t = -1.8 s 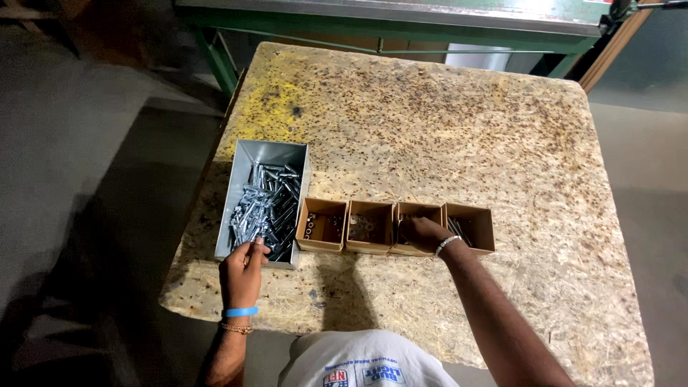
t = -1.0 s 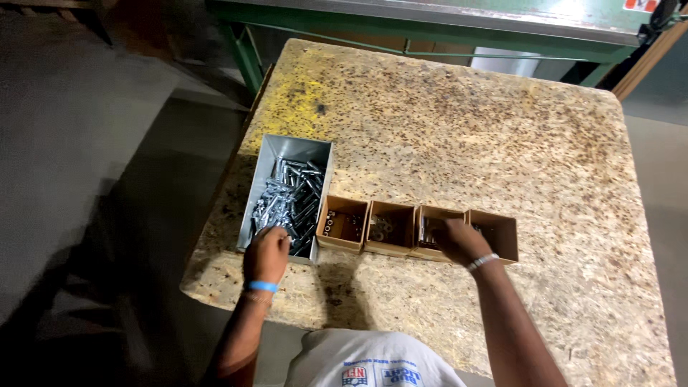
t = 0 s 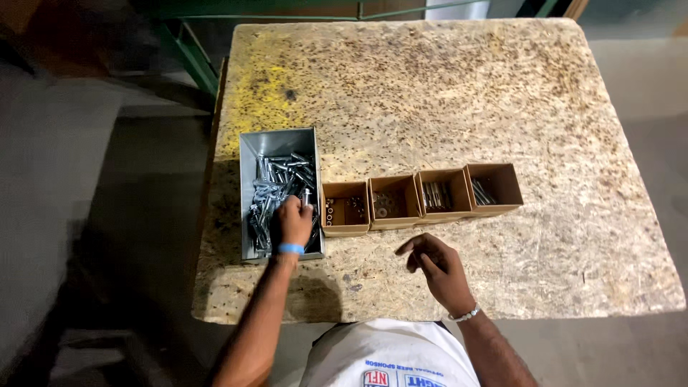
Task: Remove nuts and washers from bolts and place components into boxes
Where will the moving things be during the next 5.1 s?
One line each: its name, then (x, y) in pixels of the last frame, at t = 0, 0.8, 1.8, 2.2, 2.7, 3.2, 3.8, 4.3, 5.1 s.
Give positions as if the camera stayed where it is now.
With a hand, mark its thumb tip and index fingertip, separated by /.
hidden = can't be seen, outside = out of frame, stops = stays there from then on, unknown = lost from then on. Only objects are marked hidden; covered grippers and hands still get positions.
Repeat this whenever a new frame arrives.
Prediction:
steel anchor bolt: (306, 198) (413, 246) (419, 245) (421, 247) (406, 239) (402, 243) (398, 234) (391, 228) (388, 221)
left hand: (309, 207)/(304, 214) (402, 244)/(408, 234) (413, 233)/(410, 247) (407, 222)/(400, 243) (405, 224)/(386, 250) (389, 231)/(381, 255) (387, 222)/(380, 248) (385, 214)/(380, 240) (379, 212)/(376, 232)
right hand: (416, 253)/(401, 250) (421, 243)/(406, 254) (410, 257)/(410, 249) (404, 257)/(405, 247) (413, 250)/(407, 248) (403, 249)/(403, 241) (399, 245)/(397, 235) (394, 238)/(392, 237) (397, 225)/(395, 221)

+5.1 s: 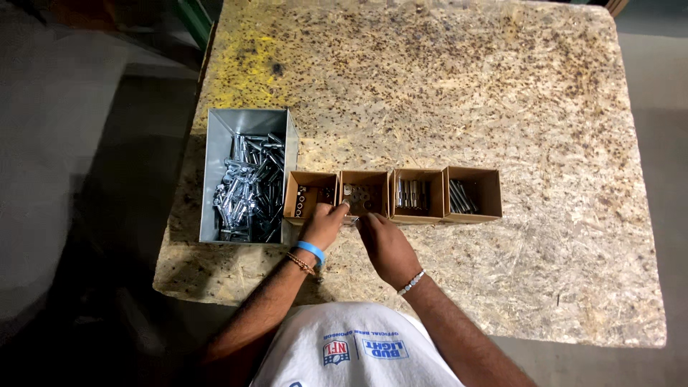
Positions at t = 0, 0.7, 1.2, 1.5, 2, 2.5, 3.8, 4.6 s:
steel anchor bolt: (354, 218) (407, 187) (404, 196) (388, 225) (417, 245) (415, 237) hidden hidden
metal anchor sleeve: hidden hidden hidden (385, 215) (408, 223) (408, 217) hidden hidden
left hand: (348, 208)/(342, 227) (312, 208)/(306, 191) (363, 241)/(365, 200) (395, 243)/(400, 219) (412, 235)/(412, 217) (414, 230)/(413, 206) (417, 201)/(412, 192) (228, 196)/(229, 189)
right hand: (358, 225)/(359, 221) (409, 200)/(411, 192) (411, 211)/(407, 204) (397, 225)/(388, 227) (421, 239)/(411, 230) (415, 252)/(412, 227) (459, 191)/(452, 188) (386, 230)/(382, 225)

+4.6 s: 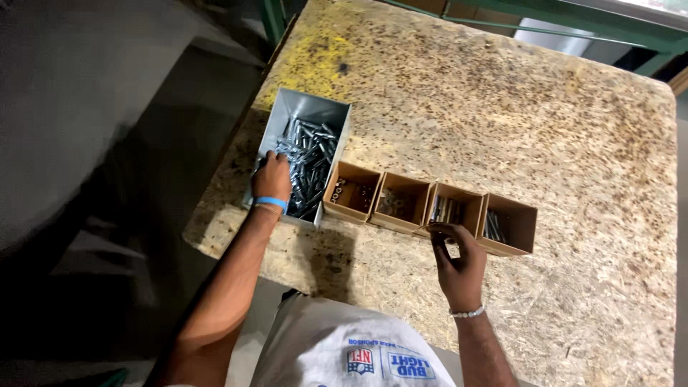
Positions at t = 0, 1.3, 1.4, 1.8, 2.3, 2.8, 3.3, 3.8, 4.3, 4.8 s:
steel anchor bolt: hidden (376, 247) (381, 251) (400, 252) (404, 254) (384, 232) (379, 224) (375, 223) (391, 225) (403, 233)
left hand: (281, 170)/(283, 164) (367, 235)/(365, 237) (370, 234)/(368, 240) (385, 234)/(399, 234) (386, 229)/(397, 228) (367, 210)/(379, 212) (372, 200)/(368, 212) (370, 200)/(363, 214) (358, 201)/(356, 196) (359, 212)/(361, 204)
right hand: (432, 234)/(430, 228) (384, 250)/(372, 251) (378, 264)/(378, 253) (391, 266)/(398, 255) (401, 242)/(397, 241) (381, 233)/(379, 234) (377, 225)/(374, 212) (374, 227)/(376, 222) (393, 221)/(385, 218) (411, 200)/(413, 203)

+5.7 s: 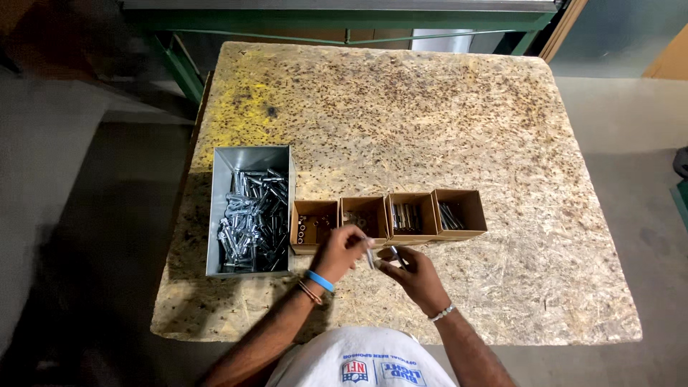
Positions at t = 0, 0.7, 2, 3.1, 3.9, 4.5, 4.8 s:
metal anchor sleeve: (370, 257) (402, 211) hidden hidden hidden hidden hidden
left hand: (368, 242)/(365, 243) (337, 235)/(340, 242) (252, 240)/(251, 232) (336, 270)/(346, 258) (342, 278)/(337, 287) (343, 268)/(339, 271) (341, 258)/(340, 265)
right hand: (375, 266)/(379, 254) (407, 215)/(409, 212) (458, 205)/(465, 186) (363, 277)/(352, 274) (364, 264)/(353, 264) (363, 262)/(352, 262) (359, 262)/(349, 261)

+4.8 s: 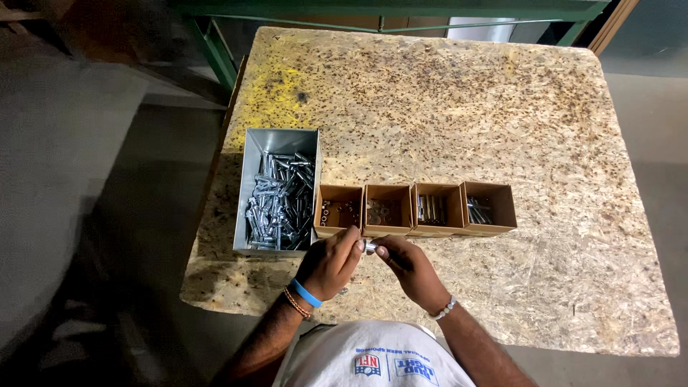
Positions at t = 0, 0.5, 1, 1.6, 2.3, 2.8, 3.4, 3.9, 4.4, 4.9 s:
steel anchor bolt: (372, 248) (370, 240) (371, 232) (391, 219) (406, 214) (398, 253) (460, 258) (510, 217) (471, 201) hidden
metal anchor sleeve: hidden hidden hidden hidden hidden (393, 250) (436, 219) hidden hidden hidden
left hand: (361, 241)/(359, 249) (360, 229)/(358, 242) (359, 222)/(358, 236) (342, 209)/(333, 195) (364, 241)/(360, 235) (389, 249)/(390, 245) (446, 204)/(443, 202) (433, 208)/(433, 214) (439, 215)/(438, 211) (291, 201)/(292, 198)
right hand: (378, 247)/(368, 246) (372, 240)/(364, 238) (374, 234)/(370, 230) (394, 226)/(391, 223) (402, 214)/(401, 202) (393, 260)/(384, 249) (463, 268)/(451, 259) (512, 237)/(506, 227) (471, 214)/(470, 204) (449, 227)/(442, 217)

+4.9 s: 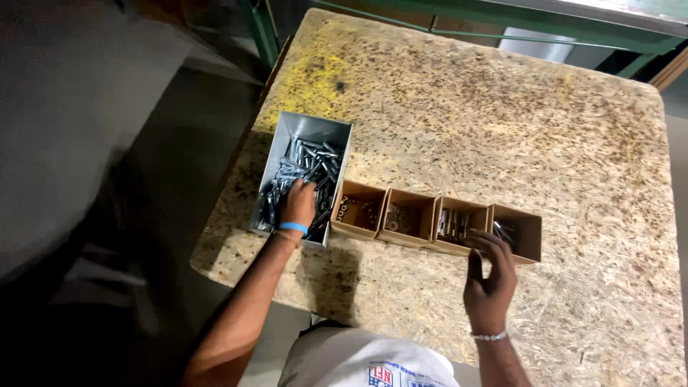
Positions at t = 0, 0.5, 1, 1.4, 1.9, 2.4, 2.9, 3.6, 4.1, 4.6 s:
steel anchor bolt: hidden hidden (343, 233) (344, 248) (375, 243) (391, 234) (385, 232) (418, 217) (413, 233) (493, 257)
metal anchor sleeve: hidden hidden hidden hidden hidden hidden hidden hidden (400, 237) (458, 225)
left hand: (313, 191)/(315, 188) (317, 197)/(322, 185) (343, 238)/(344, 227) (336, 237)/(332, 238) (371, 228)/(361, 236) (389, 214)/(379, 230) (379, 213)/(368, 228) (360, 208)/(357, 192) (396, 235)/(392, 241) (467, 222)/(451, 226)
right hand: (472, 252)/(467, 240) (422, 268)/(419, 248) (346, 245)/(333, 248) (343, 254)/(339, 261) (371, 257)/(376, 243) (393, 244)/(383, 234) (380, 240)/(384, 223) (411, 220)/(413, 211) (410, 241)/(412, 226) (494, 272)/(494, 264)

